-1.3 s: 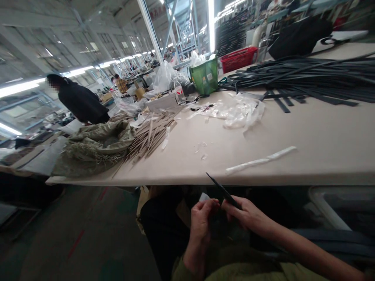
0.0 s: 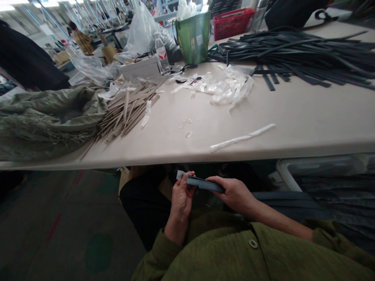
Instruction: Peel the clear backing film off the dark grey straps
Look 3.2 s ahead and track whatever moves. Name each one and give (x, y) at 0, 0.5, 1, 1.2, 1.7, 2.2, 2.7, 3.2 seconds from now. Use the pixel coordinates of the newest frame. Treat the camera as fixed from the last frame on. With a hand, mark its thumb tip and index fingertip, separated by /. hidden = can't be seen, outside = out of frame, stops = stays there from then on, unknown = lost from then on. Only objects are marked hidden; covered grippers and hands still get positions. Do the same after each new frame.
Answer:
bunch of dark grey straps: (212, 186) (213, 186) (235, 202) (213, 187) (217, 190) (221, 197) (242, 197) (234, 195)
dark grey strap: (200, 183) (218, 201) (208, 194) (198, 180) (201, 179) (213, 191) stops
clear film strip: (180, 175) (186, 180) (179, 179) hidden hidden hidden hidden hidden
left hand: (188, 173)/(188, 174) (198, 182)/(199, 181) (188, 177)/(189, 178) (207, 184)/(206, 183) (210, 183)/(211, 183) (204, 182)/(205, 181) (198, 179)/(200, 177) (201, 179)/(202, 178)
right hand: (211, 191)/(205, 184) (208, 190)/(214, 203) (228, 207)/(235, 212) (218, 196)/(221, 201) (225, 196)/(227, 200) (233, 204)/(229, 203) (239, 202)/(247, 210) (231, 201)/(237, 208)

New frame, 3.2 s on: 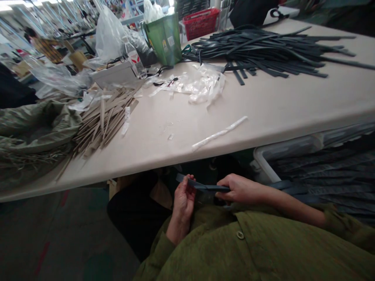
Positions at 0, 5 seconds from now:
bunch of dark grey straps: (218, 188) outside
right hand: (216, 195)/(222, 200) outside

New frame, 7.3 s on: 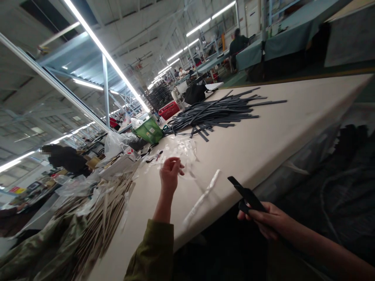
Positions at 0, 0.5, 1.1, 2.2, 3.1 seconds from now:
bunch of dark grey straps: (251, 199) (209, 204) (203, 245) (211, 221) (210, 280)
clear film strip: (182, 156) (127, 217) (198, 263) (185, 257) (192, 272)
left hand: (179, 159)/(178, 160) (91, 228)/(81, 227) (199, 262)/(202, 262) outside (202, 280)/(201, 278)
right hand: (246, 208)/(241, 218) (207, 212)/(213, 212) (199, 276)/(208, 277) (205, 236)/(213, 229) outside

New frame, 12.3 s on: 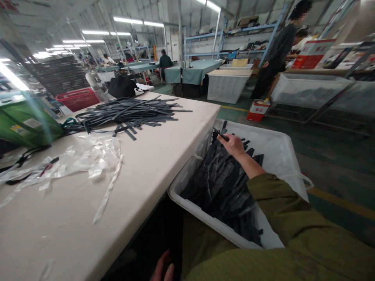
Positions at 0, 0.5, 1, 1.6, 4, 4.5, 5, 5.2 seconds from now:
bunch of dark grey straps: (223, 137) hidden hidden (134, 257) hidden hidden (147, 210) (145, 209)
clear film strip: hidden hidden hidden hidden (28, 185) outside (35, 176) (92, 159)

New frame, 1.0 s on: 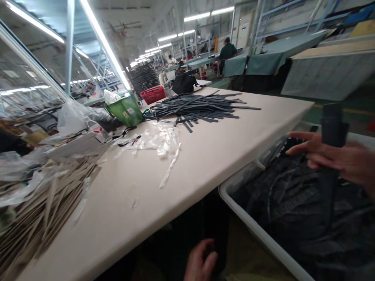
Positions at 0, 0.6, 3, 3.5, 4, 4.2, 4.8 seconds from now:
bunch of dark grey straps: hidden (190, 231) hidden hidden (197, 198) (195, 196) (199, 190)
clear film strip: hidden hidden (126, 150) (104, 158) (132, 145) (161, 142) (156, 137)
left hand: (215, 253)/(214, 241) (188, 229)/(191, 225) (122, 156)/(119, 155) (92, 161)/(88, 162) (123, 148)/(122, 149) (164, 142)/(160, 144) (151, 129)/(151, 133)

